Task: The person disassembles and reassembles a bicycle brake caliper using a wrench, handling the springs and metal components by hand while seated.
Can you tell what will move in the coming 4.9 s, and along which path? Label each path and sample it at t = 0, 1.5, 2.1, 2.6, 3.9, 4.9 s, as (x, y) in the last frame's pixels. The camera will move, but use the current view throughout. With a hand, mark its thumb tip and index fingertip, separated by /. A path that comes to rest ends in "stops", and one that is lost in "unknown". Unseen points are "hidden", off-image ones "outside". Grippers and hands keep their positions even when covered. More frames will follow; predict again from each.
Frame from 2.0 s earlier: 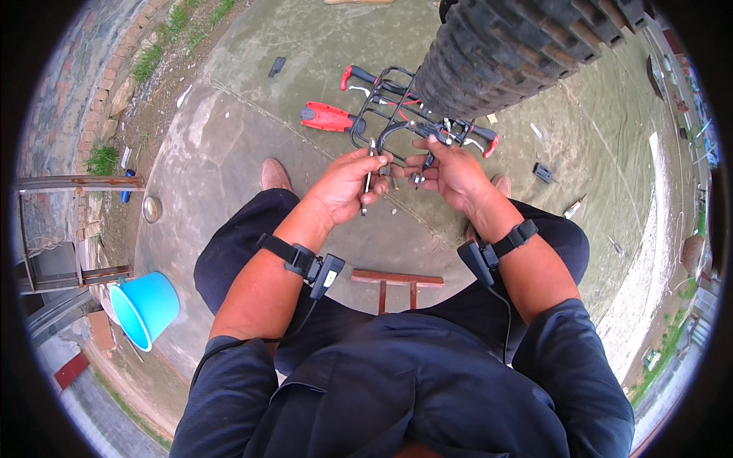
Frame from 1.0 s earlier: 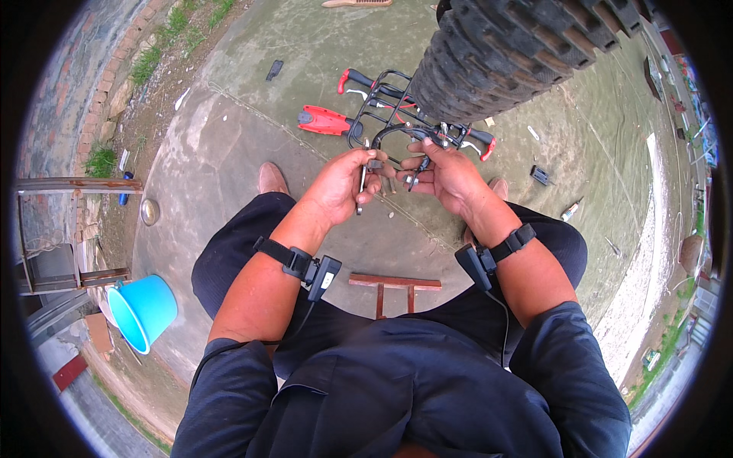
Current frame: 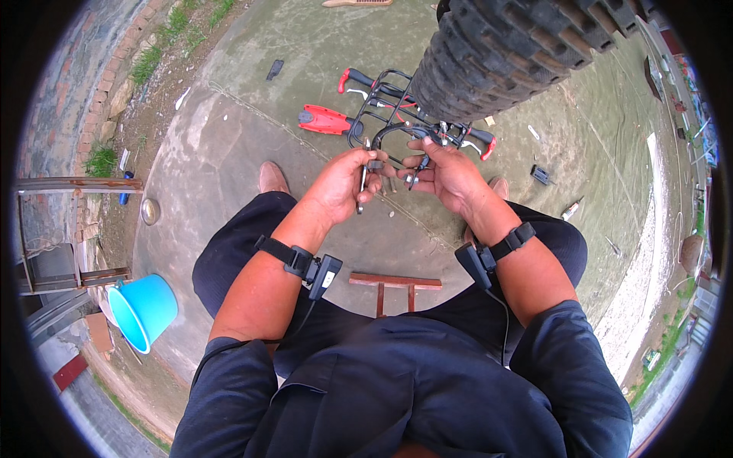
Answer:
black bicycle brake caliper: (417, 134) (427, 142) (425, 142) (427, 140) (433, 132) (419, 130)
small silver wrench: (363, 179) (371, 182) (370, 182) (375, 175) (384, 153) (370, 176)
left hand: (369, 152)/(383, 157) (382, 161)/(393, 161) (382, 160)/(393, 158) (394, 172)/(397, 163) (398, 162)/(401, 156) (389, 147)/(395, 161)
right hand: (428, 139)/(411, 147) (433, 150)/(429, 149) (432, 152)/(428, 148) (434, 153)/(434, 141) (433, 155)/(441, 132) (436, 131)/(430, 124)

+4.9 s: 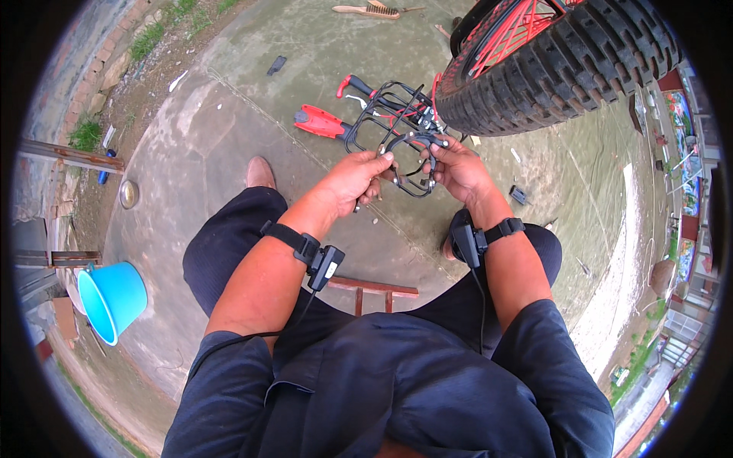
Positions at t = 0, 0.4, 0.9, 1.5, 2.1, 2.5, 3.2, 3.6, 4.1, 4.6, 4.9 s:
black bicycle brake caliper: (419, 142) (408, 163) (399, 186) (410, 185) (429, 154) (423, 151) (426, 146) (414, 145) (417, 152) (413, 147) (413, 143)
small silver wrench: (369, 181) (370, 176) (368, 172) (397, 165) (394, 136) (394, 139) (398, 137) (384, 125) (390, 130) (364, 135) (368, 136)
left hand: (391, 154)/(394, 168) (389, 145)/(392, 160) (393, 162)/(389, 170) (410, 161)/(389, 166) (412, 161)/(405, 133) (399, 144)/(397, 139) (404, 144)/(406, 139) (393, 125)/(389, 119) (400, 133)/(394, 124) (384, 125)/(388, 132) (392, 126)/(394, 127)
right hand: (433, 145)/(427, 138) (423, 161)/(415, 154) (401, 169)/(395, 170) (406, 167)/(390, 172) (409, 147)/(388, 152) (404, 148)/(393, 162) (399, 153)/(387, 170) (408, 168)/(391, 177) (434, 148)/(417, 139) (442, 145)/(429, 136) (446, 142)/(430, 133)

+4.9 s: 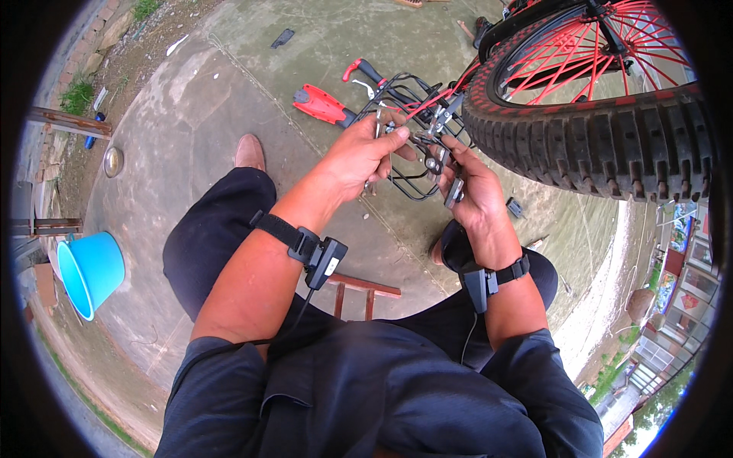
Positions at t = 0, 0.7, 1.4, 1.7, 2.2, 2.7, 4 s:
black bicycle brake caliper: (424, 147) (431, 130) (430, 128) (430, 130) (429, 131) (429, 133) (415, 157)
small silver wrench: (377, 133) (382, 100) (380, 104) (369, 114) (371, 125) (370, 125) (360, 116)
left hand: (406, 127)/(406, 126) (400, 88)/(407, 121) (398, 91)/(410, 126) (383, 108)/(392, 126) (393, 131)/(396, 129) (394, 130)/(395, 130) (378, 127)/(391, 117)
right hand: (459, 151)/(442, 137) (446, 153)/(448, 144) (459, 142)/(448, 139) (456, 141)/(445, 141) (456, 143)/(441, 145) (446, 153)/(438, 149) (431, 184)/(429, 149)

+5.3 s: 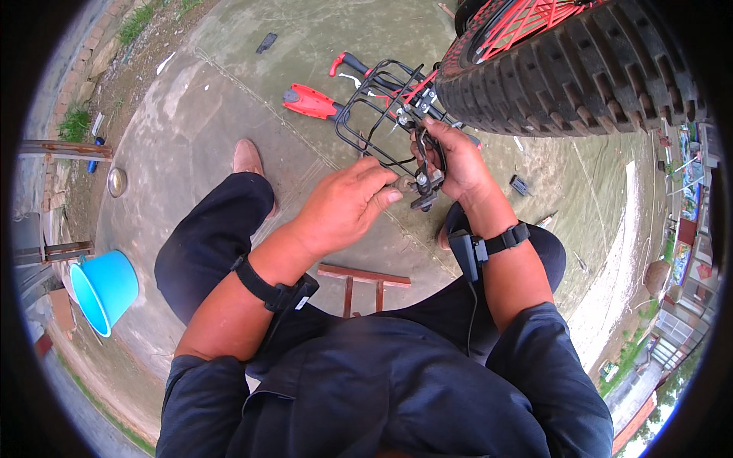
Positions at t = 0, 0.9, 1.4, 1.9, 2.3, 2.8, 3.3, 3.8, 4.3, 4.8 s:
black bicycle brake caliper: (424, 151) (423, 149) (418, 145) (403, 119) (403, 122) (401, 127) (399, 126) stops
small silver wrench: (395, 185) (414, 176) (406, 178) (385, 169) (366, 172) (366, 163) stops
left hand: (394, 196)/(389, 179) (412, 191)/(406, 175) (415, 192)/(401, 174) (396, 176)/(379, 183) (374, 174)/(371, 177) (387, 169)/(386, 168) (385, 163)/(382, 169) stops
right hand: (428, 119)/(417, 138) (421, 113)/(413, 138) (418, 107)/(410, 131) (420, 94)/(415, 100) (426, 98)/(426, 103) (422, 103)/(416, 114) (416, 102)/(413, 118) stops

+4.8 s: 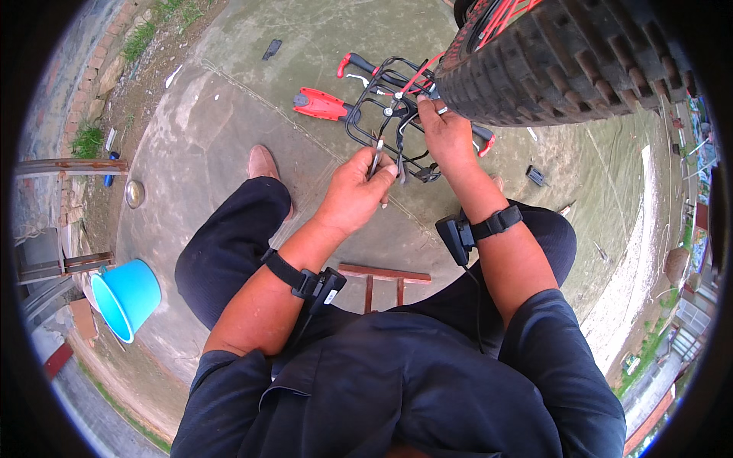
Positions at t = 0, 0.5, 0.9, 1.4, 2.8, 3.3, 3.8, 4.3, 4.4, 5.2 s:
black bicycle brake caliper: (404, 121) (405, 120) (407, 119) (392, 115) (381, 112) (386, 109) (404, 107) stops
small silver wrench: (374, 160) (371, 157) (355, 164) (277, 164) (280, 166) (255, 156) (361, 165) (368, 167) stops
small dark brake pad: hidden hidden hidden hidden (294, 148) (250, 130) (325, 127) stops
left hand: (393, 165)/(392, 171) (389, 163)/(390, 169) (367, 169)/(369, 174) (293, 162)/(295, 164) (296, 152)/(299, 160) (273, 144)/(280, 148) (380, 174)/(384, 168) (384, 173)/(390, 175) stops
right hand: (420, 98)/(420, 113) (420, 98)/(420, 110) (420, 97)/(420, 110) (408, 91)/(406, 104) (391, 93)/(391, 115) (401, 89)/(397, 111) (418, 81)/(405, 105) (416, 86)/(406, 111) (415, 87)/(406, 111) (421, 84)/(410, 110)

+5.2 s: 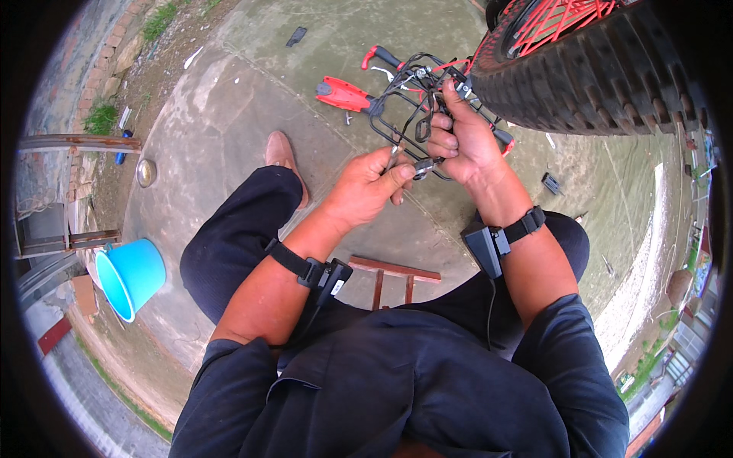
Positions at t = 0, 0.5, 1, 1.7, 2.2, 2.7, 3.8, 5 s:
black bicycle brake caliper: (433, 108) (457, 101) (446, 106) (447, 105) (447, 103) (437, 107) (441, 96) (439, 98)
small silver wrench: (391, 161) (401, 176) (408, 177) (404, 172) (403, 172) (399, 171) stops
left hand: (411, 166)/(410, 173) (406, 181)/(411, 187) (413, 185)/(421, 180) (413, 180)/(418, 182) (416, 181)/(419, 178) (416, 179)/(420, 173) (416, 176)/(417, 178) (409, 176)/(405, 178)
right hand: (451, 82)/(439, 107) (466, 78)/(449, 98) (463, 80)/(447, 100) (461, 81)/(450, 104) (461, 81)/(448, 104) (446, 92)/(437, 110) (447, 92)/(438, 104) (449, 85)/(437, 104)

